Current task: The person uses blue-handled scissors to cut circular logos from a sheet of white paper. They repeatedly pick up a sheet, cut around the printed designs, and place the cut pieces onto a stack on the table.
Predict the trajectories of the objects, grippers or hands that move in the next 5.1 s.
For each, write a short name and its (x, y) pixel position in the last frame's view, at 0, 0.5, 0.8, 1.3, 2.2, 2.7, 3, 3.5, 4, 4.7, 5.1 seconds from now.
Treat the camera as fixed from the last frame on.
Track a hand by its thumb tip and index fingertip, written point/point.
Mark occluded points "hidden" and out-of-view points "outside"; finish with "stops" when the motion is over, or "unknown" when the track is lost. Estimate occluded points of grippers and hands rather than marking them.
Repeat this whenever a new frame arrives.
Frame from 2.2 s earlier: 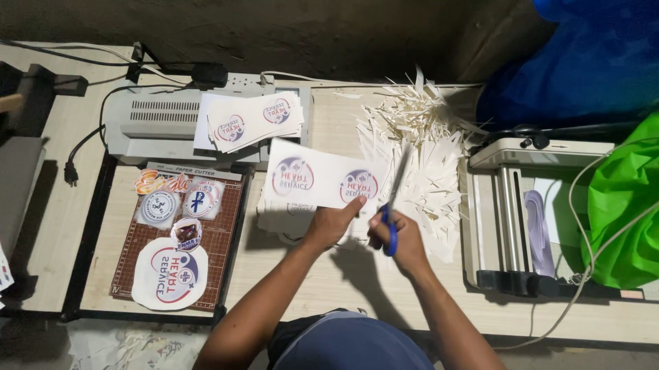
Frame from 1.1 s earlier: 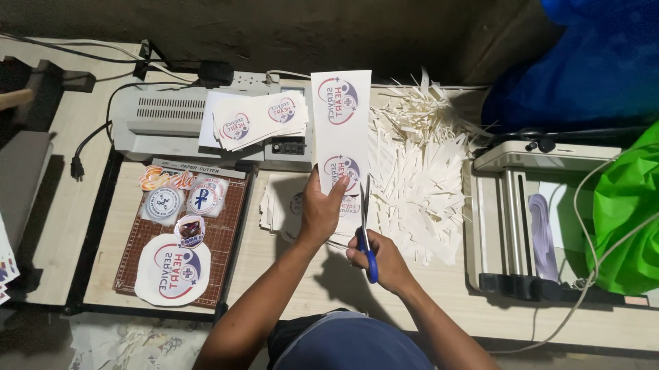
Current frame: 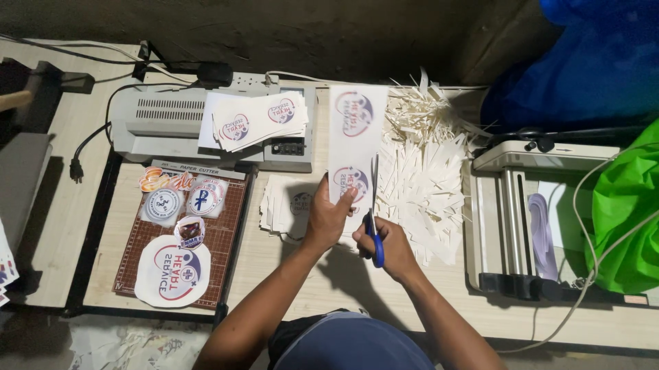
blue-handled scissors: (373, 211) (376, 206) (376, 206) (386, 199) (396, 194) (401, 192) (429, 180) (443, 185) (414, 204) (407, 213) (396, 218)
white paper strip with two heart logos: (355, 151) (358, 153) (357, 153) (367, 168) (373, 182) (378, 186) (385, 196) (366, 198) (311, 162) (259, 119) (260, 121)
left hand: (354, 188)/(351, 179) (358, 193)/(355, 183) (358, 194)/(355, 184) (362, 209)/(360, 194) (367, 224)/(365, 209) (372, 225)/(370, 209) (371, 233)/(368, 216) (321, 201)/(321, 194) (273, 181)/(272, 176) (228, 137)/(215, 133) (280, 198)/(275, 194)
right hand: (355, 235)/(359, 239) (357, 228)/(364, 238) (356, 230)/(364, 239) (364, 215)/(363, 218) (375, 209)/(370, 208) (377, 208)/(378, 215) (405, 194)/(406, 198) (410, 206)/(417, 203) (391, 223)/(391, 224) (387, 231)/(386, 234) (377, 238)/(376, 241)

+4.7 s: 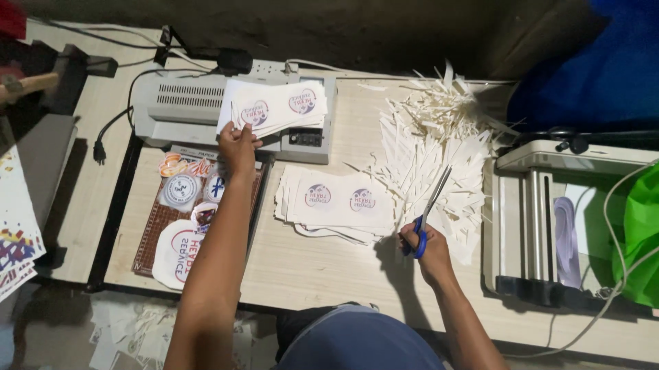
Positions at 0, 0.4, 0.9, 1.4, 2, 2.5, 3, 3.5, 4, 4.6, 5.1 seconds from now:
blue-handled scissors: (426, 212) (415, 217) (410, 220) (409, 220) (408, 220) (403, 220) (406, 208) (406, 196) (397, 197) (408, 193) (375, 228)
white paper strip with two heart logos: (341, 199) (341, 199) (341, 199) (343, 202) (342, 200) (342, 200) (352, 199) (354, 203) (347, 204) (331, 206) (309, 186)
left hand: (248, 126)/(235, 121) (297, 189)/(292, 185) (312, 202)/(296, 186) (305, 191)/(299, 191) (301, 191)/(295, 175) (307, 188)/(298, 186) (308, 186)/(304, 189) (306, 192)/(308, 192) (300, 191)/(296, 184) (370, 215)/(368, 204) (356, 178)/(353, 169)
right hand: (405, 229)/(403, 232) (394, 236)/(392, 238) (391, 240)/(390, 243) (391, 241)/(388, 242) (389, 241)/(388, 243) (385, 241)/(384, 243) (385, 227)/(388, 225) (385, 213)/(391, 213) (383, 215)/(385, 214) (386, 214)/(390, 212) (358, 254)/(362, 250)

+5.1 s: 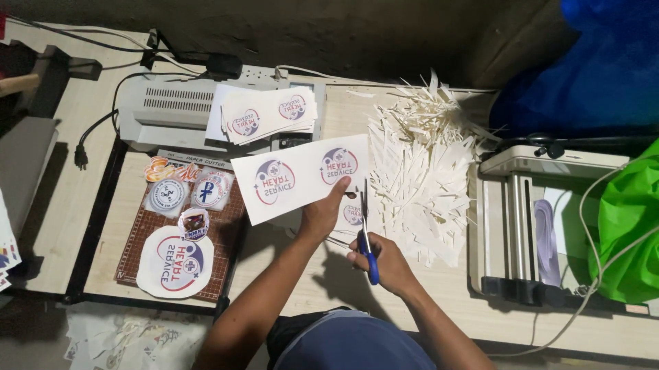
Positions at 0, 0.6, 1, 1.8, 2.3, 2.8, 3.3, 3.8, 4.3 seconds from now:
blue-handled scissors: (364, 228) (371, 217) (377, 218) (408, 215) (427, 200) (391, 218) (369, 227) (370, 226) (377, 212)
white paper strip with two heart logos: (305, 178) (314, 175) (324, 174) (360, 183) (377, 182) (352, 146) (346, 140) (344, 136) (357, 152)
left hand: (346, 180)/(343, 170) (359, 178)/(356, 169) (367, 179)/(363, 168) (396, 202)/(391, 196) (372, 229)/(381, 208) (357, 192)/(352, 187) (351, 186)/(346, 176) (351, 184)/(345, 174) (359, 197)/(355, 189)
right hand: (349, 255)/(352, 251) (356, 241)/(358, 245) (360, 240)/(366, 247) (385, 233)/(389, 243) (400, 222)/(404, 221) (370, 243)/(372, 237) (354, 253)/(356, 253) (354, 248)/(360, 255) (358, 235)/(361, 238)

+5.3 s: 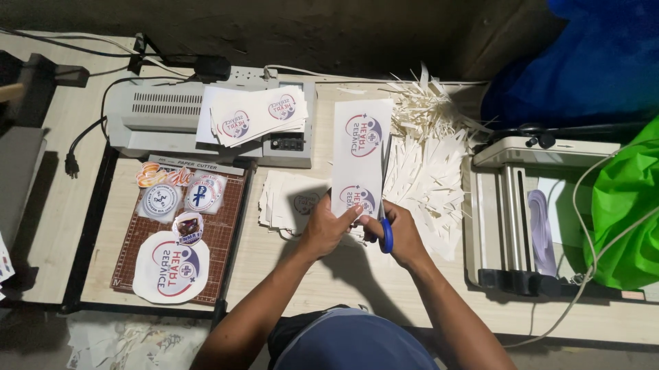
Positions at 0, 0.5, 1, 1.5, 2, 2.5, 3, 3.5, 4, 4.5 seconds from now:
blue-handled scissors: (383, 198) (384, 198) (396, 191) (406, 188) (459, 169) (403, 187) (361, 226) (363, 221) (370, 218) (385, 209)
white paper strip with two heart logos: (360, 161) (362, 163) (373, 181) (379, 186) (370, 192) (326, 197) (300, 177) (303, 178) (314, 179) (330, 185)
left hand: (359, 207)/(357, 199) (360, 208)/(358, 199) (370, 225)/(366, 212) (372, 227)/(367, 215) (332, 203)/(333, 189) (365, 212)/(366, 207) (345, 182)/(342, 171) (348, 182)/(348, 174) (356, 188)/(352, 179) (370, 199)/(368, 192)
right hand: (361, 216)/(361, 218) (360, 215)/(363, 223) (375, 205)/(371, 203) (385, 204)/(383, 205) (422, 194)/(429, 188) (375, 210)/(378, 212) (345, 253)/(347, 249) (348, 244)/(351, 249) (353, 242)/(356, 246) (364, 231)/(369, 239)

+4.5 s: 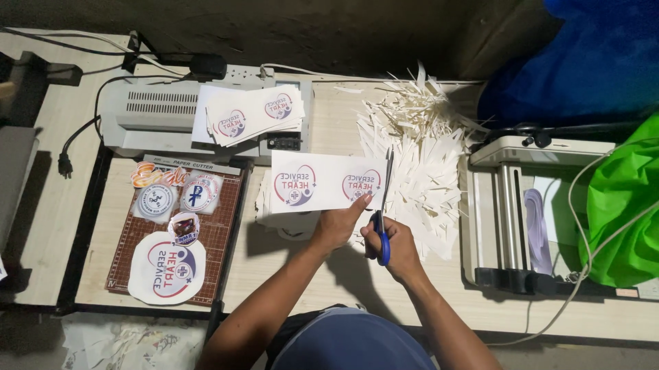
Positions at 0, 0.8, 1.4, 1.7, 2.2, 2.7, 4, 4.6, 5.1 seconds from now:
blue-handled scissors: (383, 208) (408, 193) (356, 228) (358, 224) (359, 222) (367, 210) (380, 200) (387, 196) (396, 189)
white paper strip with two heart logos: (328, 183) (361, 161) (327, 133) (330, 134) (332, 133) (348, 151) (359, 166) (366, 175) (372, 185)
left hand: (369, 198)/(366, 191) (366, 206)/(365, 191) (336, 179)/(331, 165) (339, 181)/(332, 167) (340, 179)/(335, 165) (349, 193)/(346, 178) (357, 209)/(357, 196) (361, 214)/(361, 197) (369, 224)/(368, 205)
right hand: (362, 229)/(367, 237) (379, 213)/(382, 213) (341, 255)/(345, 252) (343, 248)/(347, 251) (343, 244)/(351, 252) (348, 235)/(352, 238) (358, 217)/(360, 226) (367, 214)/(363, 216) (373, 208)/(373, 213)

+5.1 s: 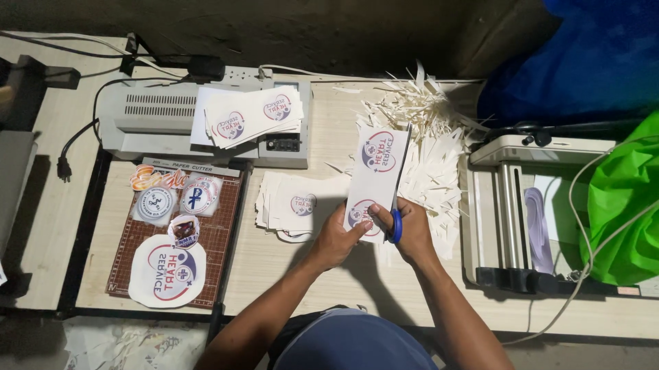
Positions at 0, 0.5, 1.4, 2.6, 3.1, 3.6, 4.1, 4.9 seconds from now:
blue-handled scissors: (396, 188) (383, 210) (400, 196) (386, 211) (384, 213) (383, 214) (382, 216) (428, 205)
white paper strip with two heart logos: (373, 184) (349, 201) (269, 138) (253, 114) stops
white paper strip with two heart logos: (320, 206) (320, 206) (320, 206) (320, 206) (320, 206) (320, 206) (316, 205) (367, 202)
left hand: (370, 224)/(368, 204) (350, 205)/(353, 196) (245, 160)/(245, 156) (291, 198)/(282, 189) (296, 205)/(278, 187) (297, 204)/(281, 185) (296, 204)/(286, 195) (337, 207)/(342, 203)
right hand: (373, 208)/(374, 212) (366, 242)/(365, 234) (382, 215)/(381, 219) (371, 231)/(371, 235) (369, 233)/(370, 237) (368, 236)/(368, 240) (367, 236)/(368, 240) (406, 211)/(408, 210)

